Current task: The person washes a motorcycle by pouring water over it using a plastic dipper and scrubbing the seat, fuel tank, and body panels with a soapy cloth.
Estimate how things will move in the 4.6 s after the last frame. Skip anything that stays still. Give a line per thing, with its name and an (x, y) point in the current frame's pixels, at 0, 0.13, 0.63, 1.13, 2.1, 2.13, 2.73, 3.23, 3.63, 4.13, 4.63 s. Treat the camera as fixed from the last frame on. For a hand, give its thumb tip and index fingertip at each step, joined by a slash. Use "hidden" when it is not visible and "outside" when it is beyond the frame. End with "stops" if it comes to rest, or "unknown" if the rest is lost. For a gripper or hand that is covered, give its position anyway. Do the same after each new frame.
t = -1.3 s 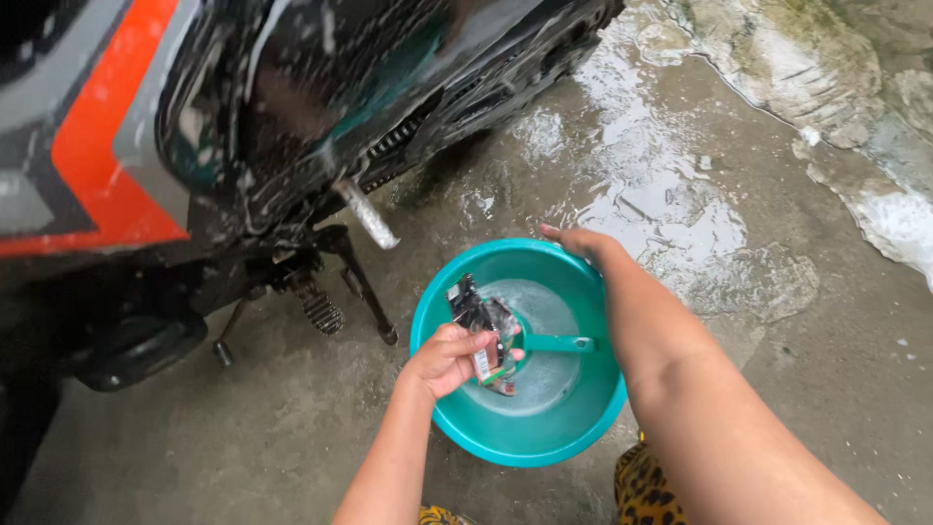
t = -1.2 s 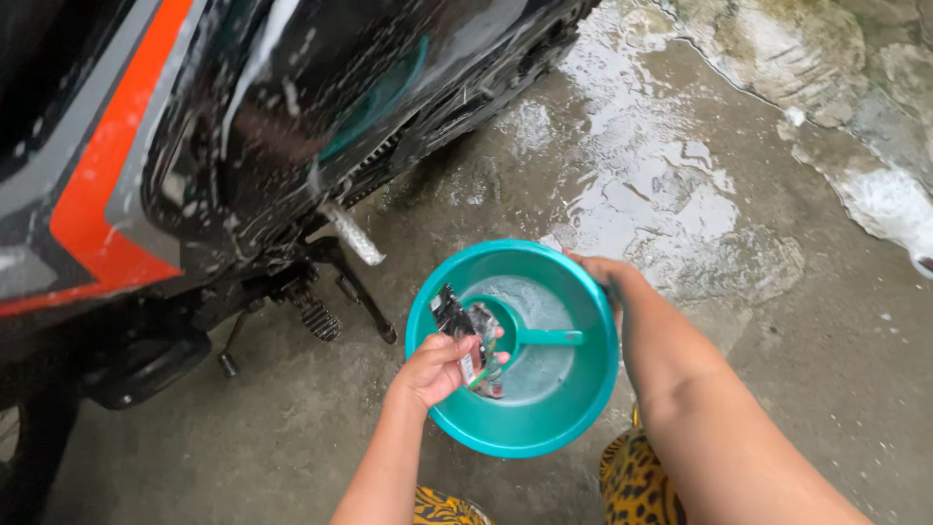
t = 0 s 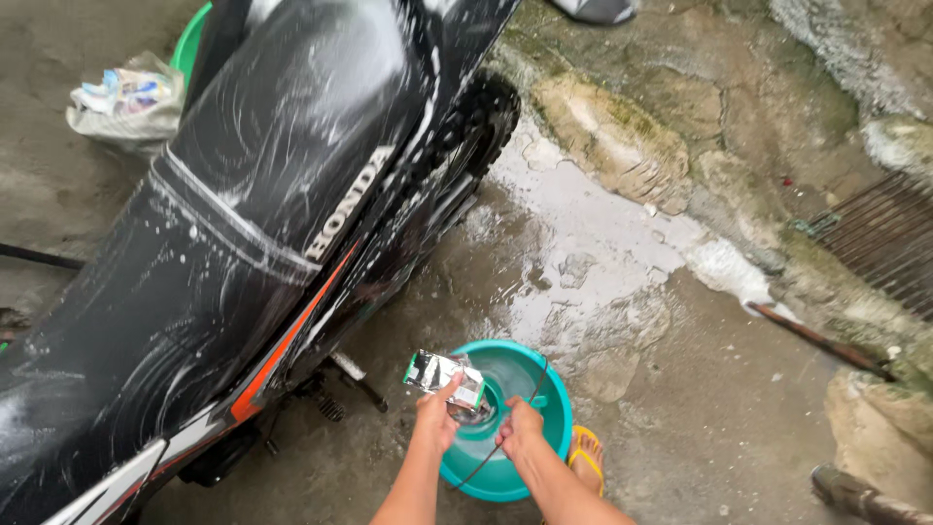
teal plastic bucket: (499, 420) (518, 422) (659, 333) (670, 187) outside outside outside outside outside (349, 63) (352, 85)
silver foil sachet: (445, 379) (462, 371) (591, 269) (625, 130) outside outside outside outside (389, 15) (348, 68) (354, 98)
patterned washcloth: hidden hidden hidden hidden hidden hidden hidden hidden hidden (345, 78) (344, 98)
teal plastic dipper: (478, 405) (498, 411) (626, 327) (630, 203) outside outside outside outside (395, 14) (356, 74) (365, 86)
left hand: (459, 377)/(460, 376) (477, 372)/(477, 370) (610, 274)/(605, 273) (649, 130)/(641, 134) outside outside outside outside outside/(399, 8) (348, 56)/(354, 63) (349, 90)/(353, 96)
right hand: (508, 397)/(510, 405) (516, 393)/(520, 401) (648, 284)/(660, 300) (702, 127)/(718, 137) outside outside outside outside outside (333, 56)/(335, 59) (317, 75)/(317, 83)

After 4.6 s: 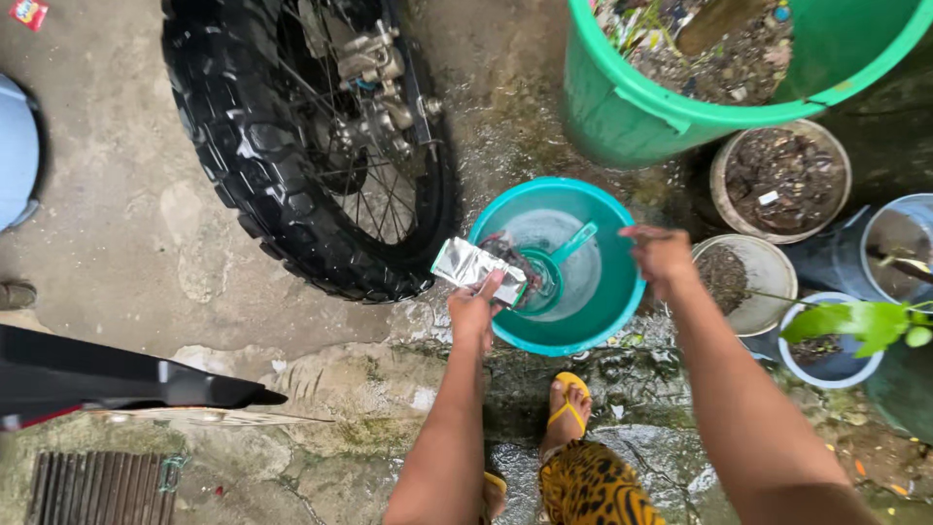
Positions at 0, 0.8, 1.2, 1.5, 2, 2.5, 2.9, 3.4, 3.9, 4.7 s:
silver foil sachet: (480, 271) (472, 250) (463, 264) (464, 283) outside outside outside outside outside outside
patterned washcloth: (503, 254) (514, 255) (521, 262) (512, 269) outside outside hidden hidden outside outside
left hand: (499, 274)/(500, 274) (487, 261)/(483, 262) (475, 265)/(481, 265) (481, 288)/(486, 286) outside outside outside outside outside outside
right hand: (637, 248)/(624, 235) (521, 254)/(525, 235) (521, 250)/(528, 245) (539, 260)/(529, 236) (347, 363)/(249, 318) outside outside outside outside outside

